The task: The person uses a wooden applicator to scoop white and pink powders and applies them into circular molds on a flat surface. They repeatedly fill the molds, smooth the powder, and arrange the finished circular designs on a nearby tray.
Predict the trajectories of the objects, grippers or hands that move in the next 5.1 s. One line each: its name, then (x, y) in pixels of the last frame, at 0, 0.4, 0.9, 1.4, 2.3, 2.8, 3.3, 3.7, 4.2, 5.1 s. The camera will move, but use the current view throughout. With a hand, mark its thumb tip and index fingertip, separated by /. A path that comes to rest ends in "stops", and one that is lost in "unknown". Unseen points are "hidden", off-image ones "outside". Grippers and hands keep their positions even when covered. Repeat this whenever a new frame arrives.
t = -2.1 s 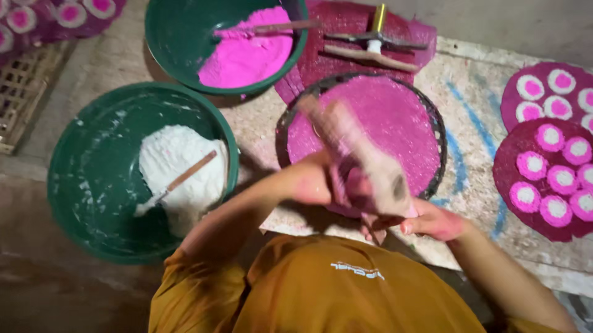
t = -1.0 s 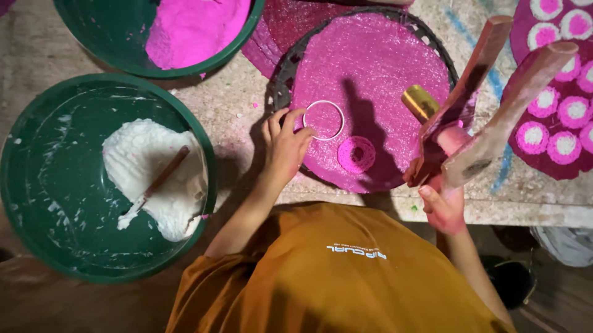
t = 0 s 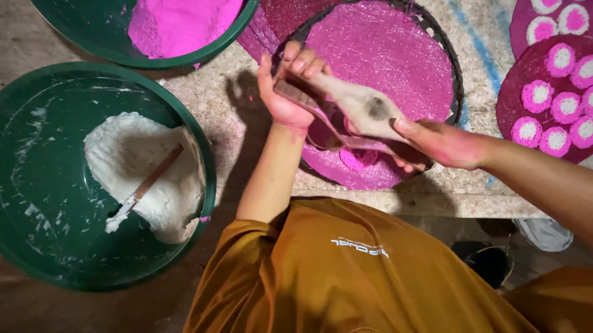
wooden press handle with brass barrel: (341, 137) (337, 130) (322, 117) (341, 94) (429, 111) (427, 114) (432, 116) (432, 116) (428, 114) (430, 111)
wooden press handle with white plunger: (369, 108) (357, 109) (338, 102) (364, 88) (471, 122) (469, 124) stops
left hand: (261, 52)/(286, 60) (266, 59)/(281, 68) (241, 45)/(262, 56) (278, 40)/(302, 39) (336, 158)/(317, 144) (331, 146)/(327, 145) (317, 152)/(333, 144) (323, 143)/(324, 140) (317, 153)/(314, 141) (307, 157)/(321, 145)
right hand: (401, 120)/(393, 157) (383, 123)/(392, 154) (360, 118)/(362, 131) (392, 104)/(396, 102) (474, 169)/(432, 150) (474, 174)/(428, 155) (476, 176)/(431, 156) (475, 175)/(430, 159) (470, 172)/(427, 158) (470, 171)/(429, 155)

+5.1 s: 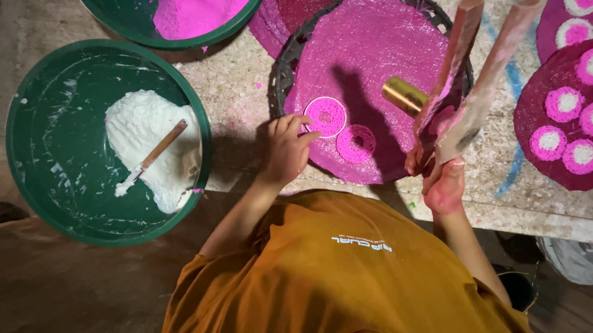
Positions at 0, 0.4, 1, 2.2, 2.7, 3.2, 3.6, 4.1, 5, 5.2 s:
wooden press handle with brass barrel: (428, 105) (425, 106) (426, 98) (325, 82) (323, 70) (333, 53) (375, 25) (481, 66) (195, 258) (111, 207)
wooden press handle with white plunger: (466, 122) (461, 124) (461, 116) (341, 60) (332, 52) (346, 37) (404, 19) (514, 64) (237, 257) (188, 210)
white ring mold: (325, 117) (326, 120) (327, 77) hidden (322, 79) (322, 79) (330, 76) (355, 22) (333, 21) (333, 21)
left hand: (306, 145)/(320, 134) (329, 144)/(318, 88) (331, 98)/(315, 43) (269, 17)/(279, 32) (267, 1)/(274, 19) outside/(290, 1) (343, 99)/(316, 46) (384, 54)/outside (206, 252)/(227, 213) (136, 191)/(158, 163)
right hand: (463, 166)/(426, 150) (461, 164)/(420, 152) (465, 154)/(421, 142) (361, 68)/(377, 96) (353, 64)/(360, 72) (367, 48)/(381, 56) (431, 49)/(407, 55) (501, 102)/(470, 116) (255, 270)/(275, 236) (202, 219)/(232, 187)

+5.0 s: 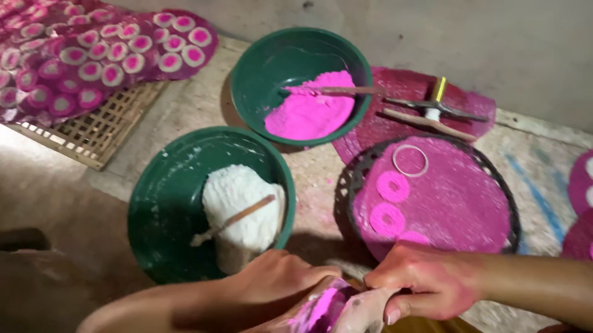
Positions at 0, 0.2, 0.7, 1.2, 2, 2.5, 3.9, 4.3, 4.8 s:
wooden press handle with brass barrel: (315, 310) (256, 250) (240, 113) (234, 98) (237, 89) (292, 147) (281, 177) (291, 182) (274, 130)
wooden press handle with white plunger: (363, 313) (327, 264) (256, 59) (238, 56) (245, 49) (320, 121) (319, 138) (331, 139) (291, 73)
wooden-handled spatula coated in pink dough: (334, 91) (334, 91) (334, 91) (311, 105) (333, 125) (335, 147) (387, 182) (372, 190) (316, 171)
left hand: (318, 310)/(335, 282) (267, 245)/(283, 228) (246, 116)/(261, 119) (252, 99)/(249, 95) (255, 87)/(243, 73) (312, 153)/(309, 140) (299, 178)/(302, 170) (305, 175)/(300, 149) (286, 125)/(277, 92)
right hand: (391, 321)/(390, 306) (350, 270)/(359, 256) (302, 61)/(297, 21) (313, 96)/(299, 97) (324, 119)/(315, 116) (344, 150)/(334, 144) (349, 200)/(325, 173) (332, 192)/(321, 175) (326, 186)/(315, 162)

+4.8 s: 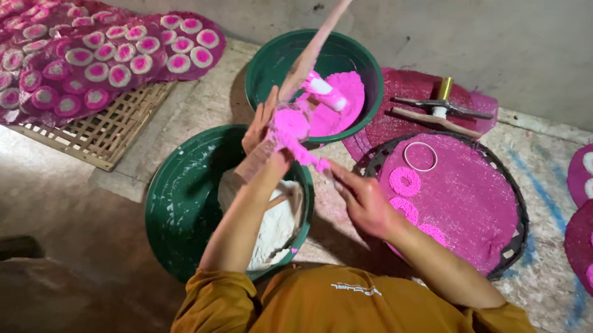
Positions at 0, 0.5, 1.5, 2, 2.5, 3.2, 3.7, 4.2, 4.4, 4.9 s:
wooden press handle with brass barrel: (287, 128) (289, 110) (349, 182) (416, 254) (538, 241) (508, 224) (476, 223) (420, 219) (411, 207) (410, 203)
wooden press handle with white plunger: (304, 70) (282, 55) (464, 131) (442, 262) (590, 277) (558, 255) (520, 246) (448, 202) (432, 192) (431, 194)
white ring mold: (420, 156) (420, 156) (420, 156) (420, 156) (420, 156) (420, 156) (388, 211) (393, 210) stops
wooden-handled spatula coated in pink dough: (329, 168) (328, 148) (365, 105) stops
left hand: (299, 123)/(291, 90) (296, 106)/(252, 72) (360, 179)/(371, 173) (442, 263)/(458, 260) (411, 153)/(414, 146) (381, 241)/(362, 212) (392, 234)/(395, 218) (368, 146)/(397, 147) (356, 141)/(373, 151) (365, 150)/(375, 156)
right hand: (340, 184)/(329, 160) (337, 161)/(329, 138) (467, 138)/(470, 70) (435, 273)/(451, 231) (526, 310)/(518, 280) (502, 288)/(494, 253) (478, 285)/(475, 256) (470, 225)/(446, 249) (460, 211)/(449, 244) (451, 212)/(462, 243)

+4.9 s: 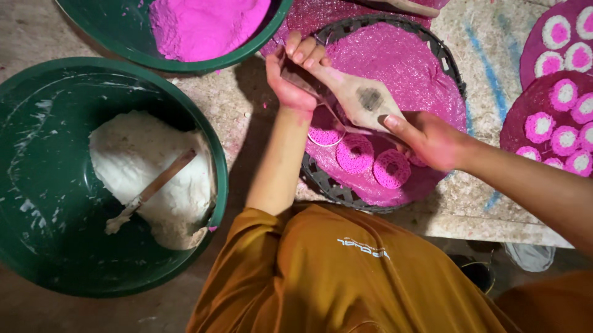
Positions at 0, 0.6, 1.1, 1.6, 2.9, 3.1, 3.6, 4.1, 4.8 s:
wooden press handle with brass barrel: (341, 116) (334, 122) (449, 102) (475, 117) (352, 127) (331, 115) (338, 107) (329, 118) (446, 118)
wooden press handle with white plunger: (365, 100) (354, 105) (493, 111) (510, 139) (373, 101) (347, 95) (357, 92) (346, 104) (471, 119)
white ring mold: (325, 128) (325, 128) (327, 122) (335, 71) (326, 117) stops
left hand: (274, 49)/(289, 56) (271, 53)/(283, 62) (330, 150)/(323, 89) (331, 70)/(311, 25) (292, 41)/(308, 53) (257, 37)/(276, 58) (277, 39)/(289, 58) (269, 54)/(280, 70) (329, 140)/(328, 85)
right hand: (388, 119)/(399, 148) (380, 124)/(386, 152) (518, 141)/(457, 142) (527, 172)/(465, 158) (395, 120)/(387, 150) (373, 110)/(374, 125) (377, 106)/(382, 111) (367, 115)/(368, 117) (483, 150)/(437, 156)

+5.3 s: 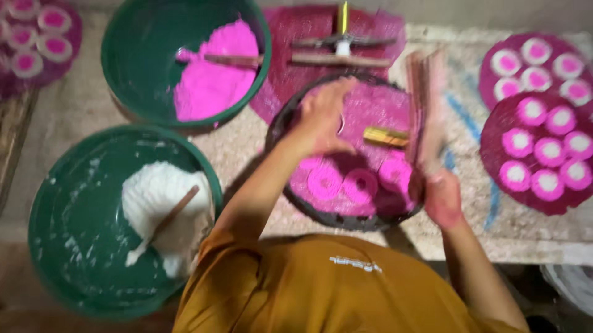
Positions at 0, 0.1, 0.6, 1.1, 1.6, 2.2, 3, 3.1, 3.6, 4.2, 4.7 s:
wooden press handle with brass barrel: (410, 139) (369, 160) (285, 285) (115, 203) (63, 64) (64, 60) (145, 100) (148, 114) (137, 120) (171, 107) (111, 114)
wooden press handle with white plunger: (434, 134) (396, 158) (321, 281) (254, 207) outside (39, 9) (156, 27) (161, 56) (131, 53) (134, 36) (102, 34)
white ring mold: (334, 124) (317, 108) stops
wooden-handled spatula coated in pink dough: (224, 59) (224, 59) (224, 59) (224, 59) (185, 38) (167, 47) (210, 56) (228, 62) (264, 94) (239, 127) (212, 69)
left hand: (354, 151)/(353, 81) (366, 168)/(380, 104) (297, 285)/(313, 260) (151, 227)/(173, 211) (91, 54)/(97, 57) (83, 48)/(54, 38) (166, 90)/(153, 61) (141, 92)/(159, 65) (166, 110)/(144, 84) (178, 101)/(112, 71) (143, 113)/(145, 105)
right hand: (429, 168)/(415, 179) (411, 193)/(407, 187) (344, 286)/(347, 243) (272, 184)/(276, 154) (184, 45)/(198, 29) (154, 66)/(157, 69) (220, 58)/(200, 53) (234, 67)/(212, 55) (282, 107)/(261, 87) (245, 139)/(232, 114) (211, 63)/(189, 46)

